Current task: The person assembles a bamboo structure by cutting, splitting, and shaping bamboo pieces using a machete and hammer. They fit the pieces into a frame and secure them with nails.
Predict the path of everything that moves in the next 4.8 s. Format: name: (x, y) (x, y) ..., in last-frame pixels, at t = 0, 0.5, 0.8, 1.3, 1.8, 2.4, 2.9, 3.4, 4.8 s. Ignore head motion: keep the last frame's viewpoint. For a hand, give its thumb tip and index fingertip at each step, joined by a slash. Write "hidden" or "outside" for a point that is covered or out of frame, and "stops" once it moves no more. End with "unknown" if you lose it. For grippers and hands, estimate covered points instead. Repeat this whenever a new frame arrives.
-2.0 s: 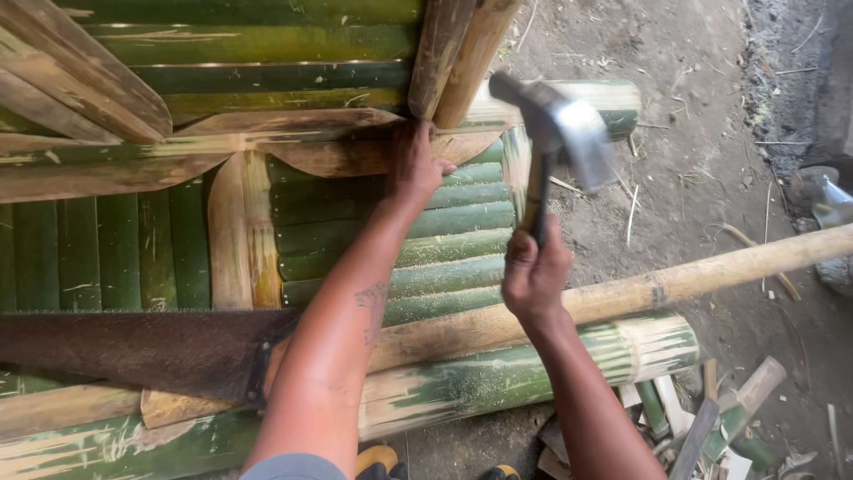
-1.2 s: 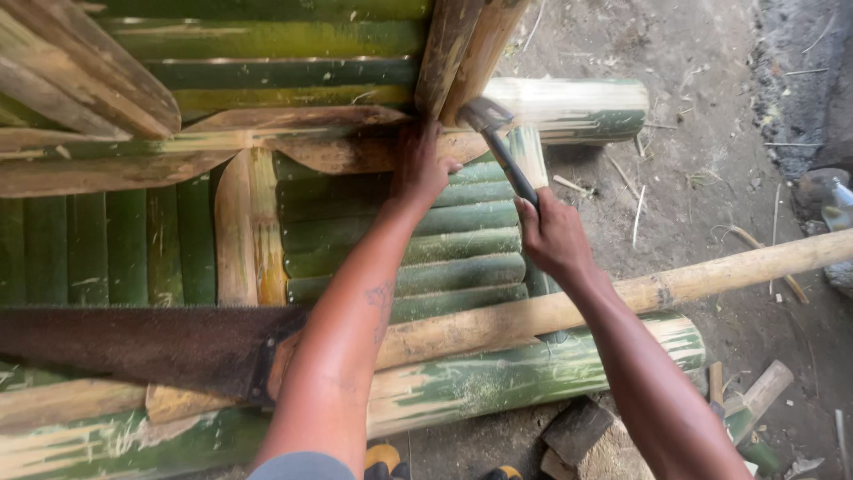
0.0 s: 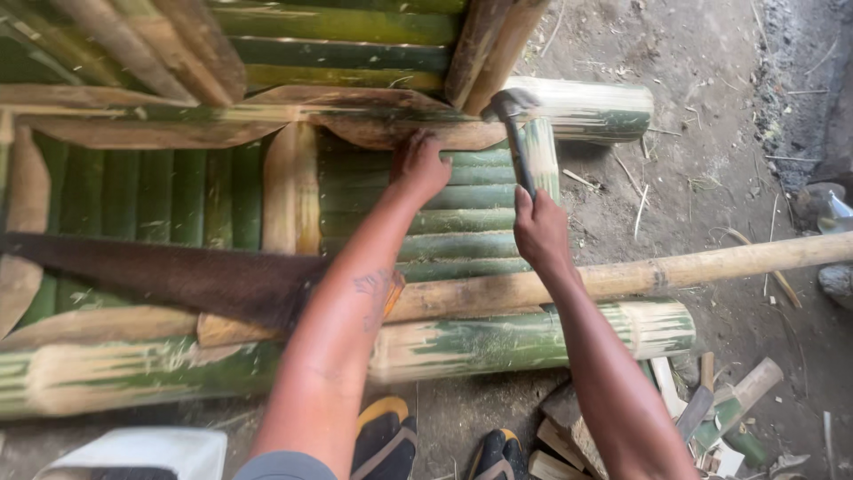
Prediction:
claw hammer with yellow and black handle: (518, 147) (365, 213) outside outside (167, 425) (408, 143) (418, 145) (432, 162) (430, 120)
small metal nail: hidden hidden hidden hidden outside (357, 113) (373, 118) hidden hidden
left hand: (448, 159)/(442, 140) (253, 280)/(253, 264) outside outside outside/(147, 475) (351, 115)/(350, 113) (367, 130)/(367, 120) (369, 128)/(369, 120) (353, 148)/(349, 123)
right hand: (520, 188)/(524, 206) (391, 266)/(402, 286) outside outside (221, 454)/(243, 458) (425, 186)/(434, 207) (427, 202)/(429, 215) (427, 214)/(432, 215) (441, 166)/(445, 193)

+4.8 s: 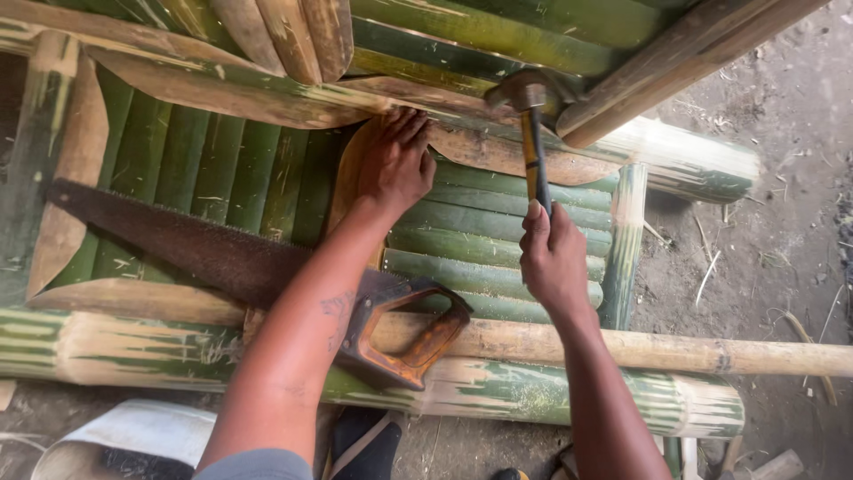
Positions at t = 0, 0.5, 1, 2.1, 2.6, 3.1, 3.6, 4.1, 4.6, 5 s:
claw hammer with yellow and black handle: (532, 147) (506, 159) (489, 158) (489, 160) (378, 284) (223, 413) (310, 345) (549, 193) (546, 200) (539, 192)
left hand: (428, 151)/(429, 121) (426, 172)/(423, 128) (414, 161)/(423, 124) (418, 157)/(430, 129) (252, 299)/(260, 275) (217, 406)/(225, 403) (228, 364)/(238, 350) (498, 157)/(500, 151) (502, 160)/(502, 155) (483, 156)/(502, 121)
right hand: (533, 202)/(525, 228) (507, 204)/(515, 226) (496, 225)/(505, 231) (497, 206)/(503, 225) (394, 344)/(403, 355) (248, 466)/(286, 454) (330, 409)/(356, 413) (544, 239)/(542, 259) (541, 251)/(537, 270) (549, 240)/(535, 259)

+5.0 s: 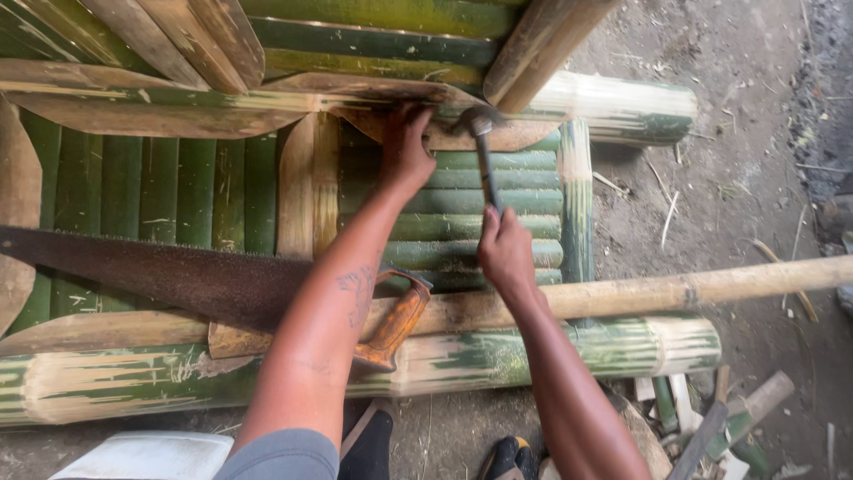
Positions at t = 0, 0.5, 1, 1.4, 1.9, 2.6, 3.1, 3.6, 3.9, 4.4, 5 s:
claw hammer with yellow and black handle: (484, 160) (519, 159) (278, 158) (196, 203) stops
hand saw with orange and black handle: (213, 283) (213, 283) (213, 283) (234, 280) (46, 283) outside stops
long tan bamboo strip: (560, 301) (560, 301) (560, 301) (560, 301) (560, 301) (563, 320) (462, 265) (529, 182) (571, 174) (554, 171) (548, 180)
left hand: (427, 136)/(438, 98) (424, 134)/(437, 100) (214, 263)/(182, 240) (197, 254)/(206, 263) outside (316, 345)/(301, 307) (272, 375)/(250, 338) (503, 249)/(474, 249) (567, 225)/(546, 232) (554, 174)/(536, 184) (544, 189)/(536, 196)
right hand: (500, 204)/(492, 226) (505, 206)/(504, 222) (315, 192)/(317, 173) (332, 336)/(316, 292) (404, 329)/(398, 294) (629, 296)/(614, 306) (535, 226)/(538, 207) (491, 268)/(482, 274) (564, 287)/(561, 280) (548, 254)/(565, 224) (538, 277)/(560, 241)

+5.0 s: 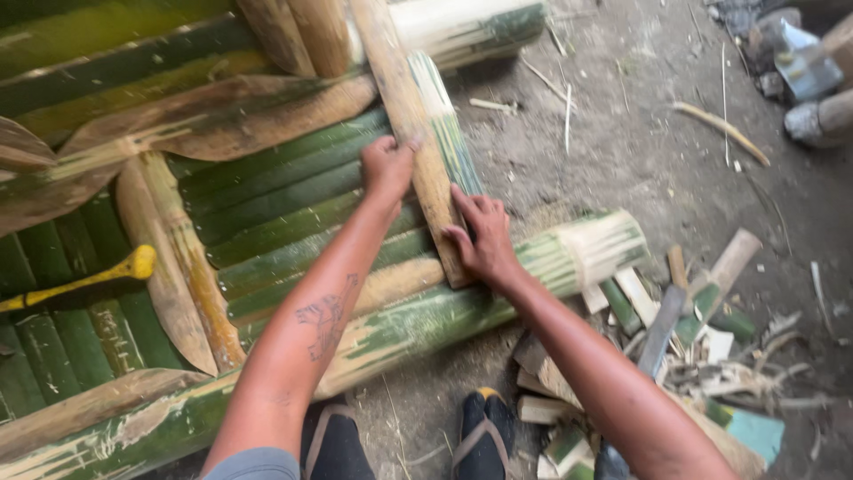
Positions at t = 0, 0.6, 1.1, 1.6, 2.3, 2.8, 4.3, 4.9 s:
hand saw with orange and black handle: outside outside outside outside outside outside (394, 389) (370, 356)
long tan bamboo strip: (411, 127) (387, 73) (408, 113) (409, 248) (315, 376) (341, 382) (523, 275) (493, 274)
left hand: (420, 136)/(418, 146) (371, 53)/(409, 72) (383, 92)/(415, 123) (391, 200)/(363, 229) (317, 359)/(303, 368) (327, 386)/(309, 401) (353, 300)/(318, 338) (342, 300)/(313, 336)
right hand: (446, 227)/(454, 183) (457, 228)/(461, 197) (436, 285)/(452, 248) (428, 372)/(437, 329) outside outside (447, 460)/(449, 450) (424, 443)/(432, 436)

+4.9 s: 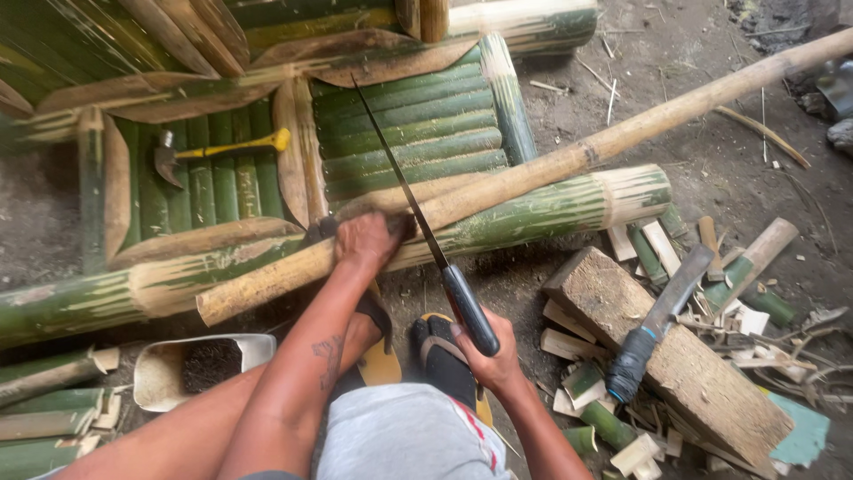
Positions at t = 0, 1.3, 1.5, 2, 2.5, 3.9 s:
hand saw with orange and black handle: (426, 229) (403, 189) (452, 296) (422, 247) (399, 198) (461, 330)
long tan bamboo strip: (533, 176) (525, 179) (519, 185) (522, 193) (513, 190) (489, 203)
left hand: (406, 219)/(378, 244) (385, 256)/(379, 228) (375, 244)/(370, 220) (385, 254)/(381, 246) stops
right hand: (455, 331)/(463, 333) (440, 291)/(444, 292) (497, 418)/(493, 402) (461, 350)/(464, 349) (431, 296)/(441, 300) (508, 479)/(513, 476)

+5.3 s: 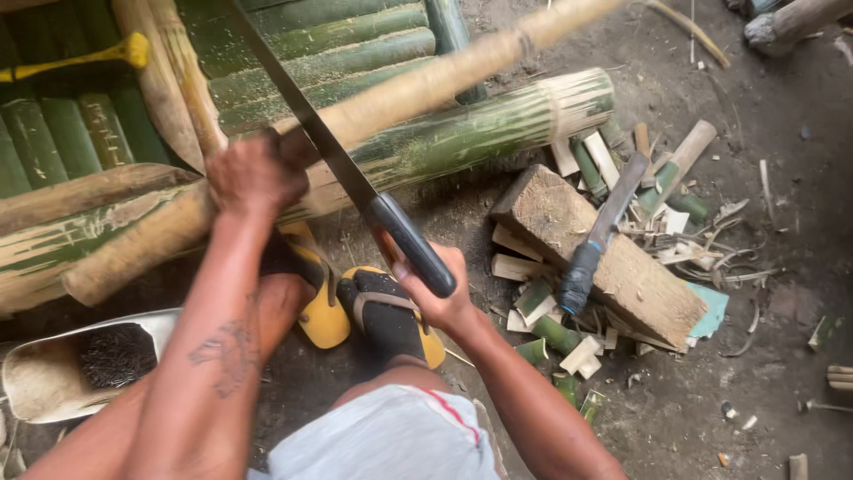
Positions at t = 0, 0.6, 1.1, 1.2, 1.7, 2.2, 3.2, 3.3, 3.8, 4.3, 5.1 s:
hand saw with orange and black handle: (340, 160) (411, 104) (21, 106) (48, 101) stops
long tan bamboo strip: (393, 100) (490, 3) (490, 3) (490, 3) (636, 32) (660, 129) stops
short tan bamboo piece: hidden outside (96, 238) (104, 264) (255, 170) (403, 65) (428, 39) (472, 61) (511, 219) (496, 185) (492, 158)
machete with wrapped handle: (600, 233) (600, 233) (600, 233) (600, 233) (600, 233) (600, 233) (600, 233) (600, 233) (597, 261) (627, 282) (573, 271)
left hand: (299, 173)/(283, 162) (233, 147)/(201, 120) (275, 243)/(260, 219) (290, 234)/(274, 175) (328, 91)/(278, 68) outside/(379, 4) (431, 60)/(436, 73) (463, 91)/(465, 97) (506, 243)/(512, 209) (476, 218)/(471, 207) (453, 182)/(430, 174)
right hand: (403, 279)/(407, 276) (443, 234)/(447, 234) (199, 88)/(150, 55) (255, 101)/(228, 49) (528, 162)/(520, 150) (401, 102)/(429, 69) (523, 171)/(549, 147) (549, 190)/(592, 166) (549, 284)/(585, 270) (549, 327)/(565, 305) (524, 302)/(540, 294)

